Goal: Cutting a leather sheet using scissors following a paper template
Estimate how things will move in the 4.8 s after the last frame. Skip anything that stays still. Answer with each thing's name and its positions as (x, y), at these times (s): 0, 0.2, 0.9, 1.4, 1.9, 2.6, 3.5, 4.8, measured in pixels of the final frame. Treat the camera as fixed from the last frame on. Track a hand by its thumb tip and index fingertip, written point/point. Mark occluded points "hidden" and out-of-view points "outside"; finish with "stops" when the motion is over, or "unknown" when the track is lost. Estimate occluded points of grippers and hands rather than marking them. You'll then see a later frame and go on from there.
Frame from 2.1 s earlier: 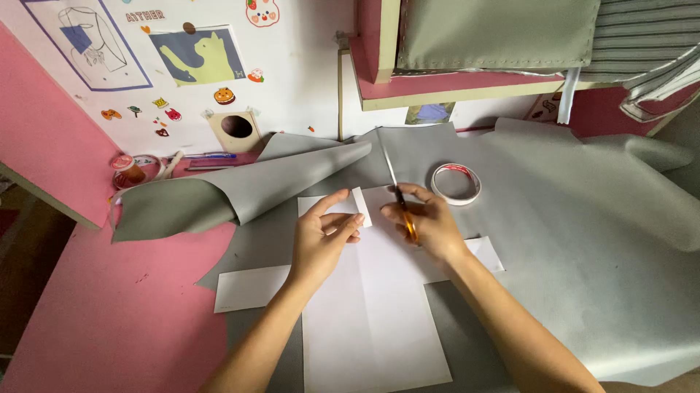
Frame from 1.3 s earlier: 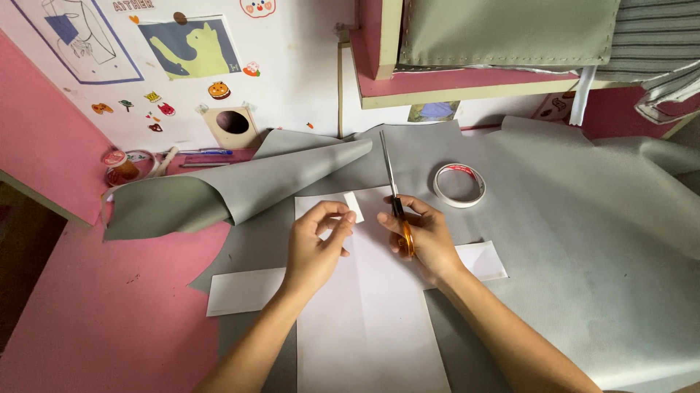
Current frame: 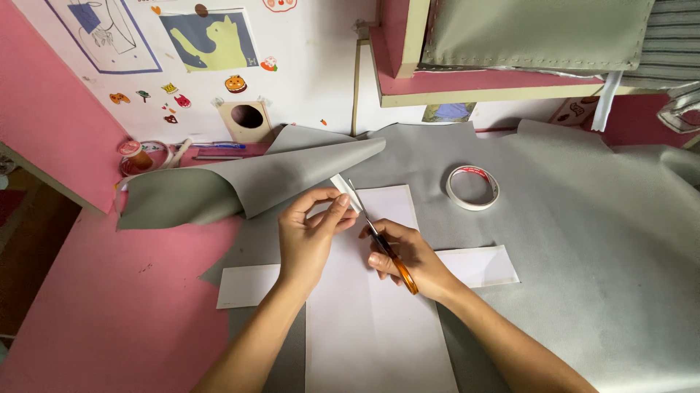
white tape strip: (345, 191) (343, 190) (342, 190) (340, 189) (339, 190) (345, 191) (340, 197) (327, 191)
left hand: (346, 198)/(343, 197) (346, 199)/(343, 196) (343, 198)/(342, 197) (343, 196)/(341, 196) (337, 196)/(339, 195) (330, 192)/(340, 197) (332, 188)/(329, 185) (314, 180)/(316, 183)
right hand: (366, 257)/(361, 242) (366, 259)/(361, 242) (364, 259)/(360, 242) (361, 258)/(360, 242) (358, 260)/(361, 247) (361, 259)/(366, 243) (361, 267)/(364, 246) (379, 263)/(375, 255)

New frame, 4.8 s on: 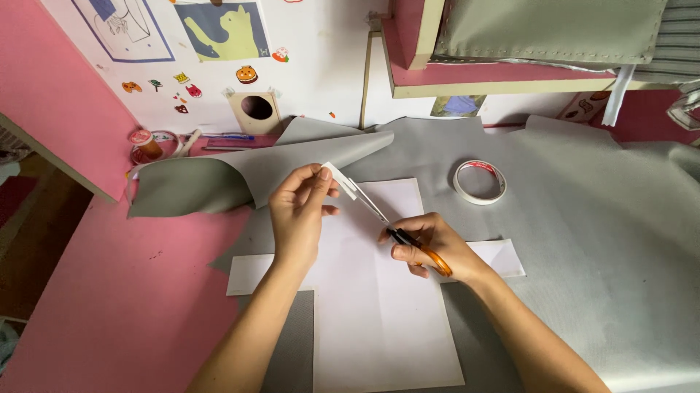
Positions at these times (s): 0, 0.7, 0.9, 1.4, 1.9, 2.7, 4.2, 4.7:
orange-handled scissors: (398, 235) (395, 229) (392, 229) (390, 230) (391, 231) (405, 219) (480, 183) (487, 181)
white tape strip: (339, 180) (372, 201) (372, 201) (368, 201) (366, 202) (315, 150) (329, 154) (386, 174)
white tape strip: hidden hidden hidden (373, 197) (371, 197) (386, 190) (369, 193) (419, 218)
left hand: (327, 169)/(328, 172) (362, 188)/(362, 188) (361, 190)/(360, 188) (360, 190)/(356, 189) (357, 190)/(355, 190) (334, 177)/(303, 152) (348, 197)/(320, 156) (393, 230)/(374, 176)
right hand: (389, 252)/(385, 245) (381, 248)/(378, 233) (379, 248)/(375, 233) (375, 248)/(375, 232) (375, 249)/(375, 231) (388, 240)/(408, 204) (486, 201)/(498, 171) (425, 218)/(424, 207)

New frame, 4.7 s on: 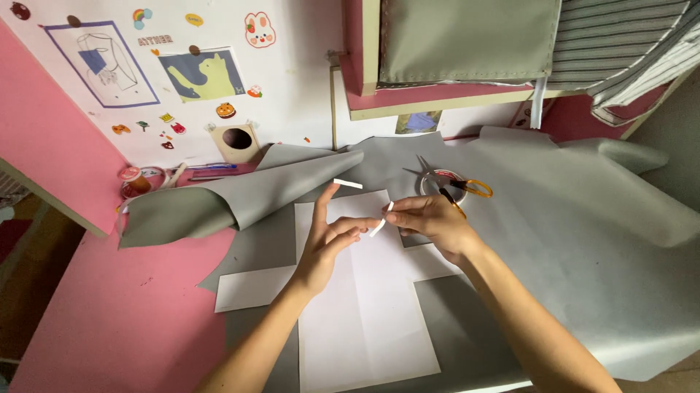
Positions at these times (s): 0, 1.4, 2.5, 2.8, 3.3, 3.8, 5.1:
white tape strip: (382, 221) (486, 248) (487, 250) (491, 250) (487, 254) (482, 251) (485, 249)
left hand: (356, 231)/(339, 187) (408, 283)/(400, 227) (407, 290)/(392, 220) (408, 290)/(392, 220) (408, 291)/(392, 219) (406, 293)/(391, 222) (483, 246)/(473, 187)
right hand: (388, 220)/(387, 212) (486, 258)/(491, 249) (489, 264)/(490, 254) (486, 263)/(489, 251) (491, 265)/(486, 255) (489, 267)/(481, 252) (489, 264)/(480, 237)

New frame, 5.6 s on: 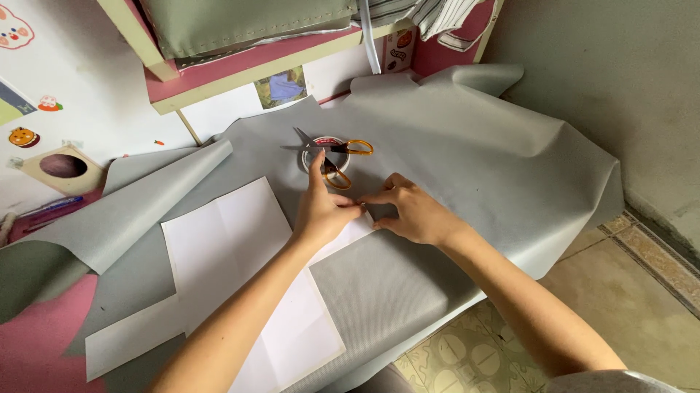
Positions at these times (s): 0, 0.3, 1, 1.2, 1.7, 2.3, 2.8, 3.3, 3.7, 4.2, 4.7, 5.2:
cross-shaped white paper template: (243, 273) (243, 273) (243, 273) (243, 273) (243, 273) (243, 273) (241, 284) (273, 310) (286, 317) (289, 317) (288, 323) (287, 325)
white tape strip: hidden hidden hidden hidden hidden hidden (331, 159) (335, 165) (377, 157) (403, 167) (405, 175) (403, 182)
white tape strip: (367, 214) (368, 213) (367, 211) (368, 212) (371, 213) (370, 217) (373, 219) (383, 217) (396, 214) (394, 218) (391, 227) (391, 230)
left hand: (362, 212)/(324, 153) (362, 211)/(329, 155) (361, 209)/(330, 156) (362, 207)/(331, 156) (361, 209)/(336, 154) (354, 194)/(339, 142) (357, 203)/(321, 153) (356, 193)/(330, 161) (388, 220)/(381, 170) (396, 227)/(411, 184) (393, 235)/(417, 187) (390, 237)/(414, 190)
right hand: (374, 224)/(360, 200) (374, 226)/(372, 190) (374, 252)/(374, 224) (374, 254)/(376, 225) (377, 250)/(374, 229) (392, 241)/(378, 234) (390, 242)/(390, 208) (371, 233)/(370, 233) (387, 229)/(386, 233) (388, 231)/(387, 230) (385, 235)/(386, 233) (384, 237)/(385, 236)

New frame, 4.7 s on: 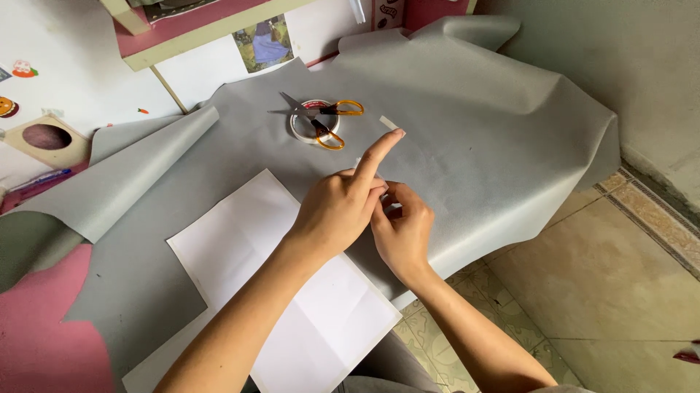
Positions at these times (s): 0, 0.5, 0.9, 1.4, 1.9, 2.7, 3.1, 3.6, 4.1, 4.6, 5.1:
cross-shaped white paper template: (284, 287) (282, 290) (280, 290) (286, 277) (283, 278) (283, 276) (283, 271) (291, 261) (320, 206) (293, 221) (293, 221)
white tape strip: (389, 124) (388, 132) (390, 137) (278, 111) (336, 116) (357, 113) (270, 92) (181, 150) (91, 208) (147, 297) (159, 322)
white tape strip: (373, 172) (372, 176) (369, 176) (281, 158) (273, 174) (273, 174) (289, 180) (264, 158) (134, 254) (125, 263) (125, 263)
left hand: (380, 189)/(401, 135) (377, 191)/(398, 138) (376, 188)/(397, 142) (278, 160)/(269, 118) (353, 176)/(330, 115) (369, 186)/(360, 123) (288, 152)/(258, 91) (254, 151)/(228, 101) (103, 249)/(87, 207) (146, 302)/(140, 299) (161, 326)/(152, 317)
right hand: (373, 192)/(374, 190) (372, 194)/(373, 193) (371, 198)/(373, 193) (379, 196)/(376, 204) (376, 197)/(373, 213) (376, 198)/(373, 181) (376, 199)/(378, 174) (380, 193)/(396, 162) (374, 148)/(410, 113) (188, 338)/(176, 318) (155, 370)/(165, 345)

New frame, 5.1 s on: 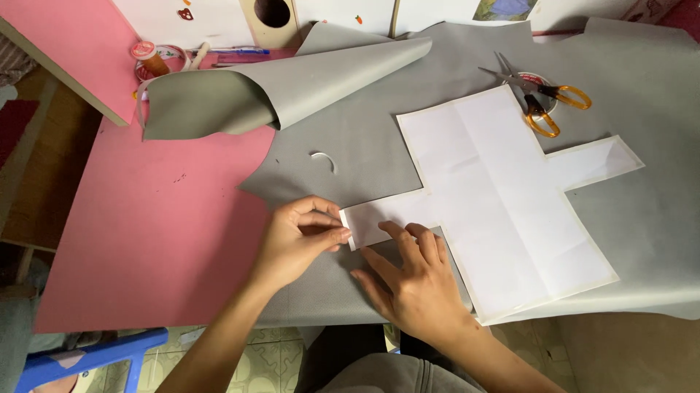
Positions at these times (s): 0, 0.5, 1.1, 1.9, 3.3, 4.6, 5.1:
left hand: (349, 233)/(341, 220) (350, 238)/(345, 220) (351, 237)/(345, 222) (352, 235)/(345, 222) (346, 216)/(342, 213) (336, 199)/(318, 182) (351, 209)/(335, 189)
right hand: (353, 272)/(366, 254) (354, 267)/(365, 250) (358, 270)/(365, 249) (358, 271)/(365, 250) (369, 271)/(356, 249) (369, 278)/(356, 250) (371, 277)/(359, 251)

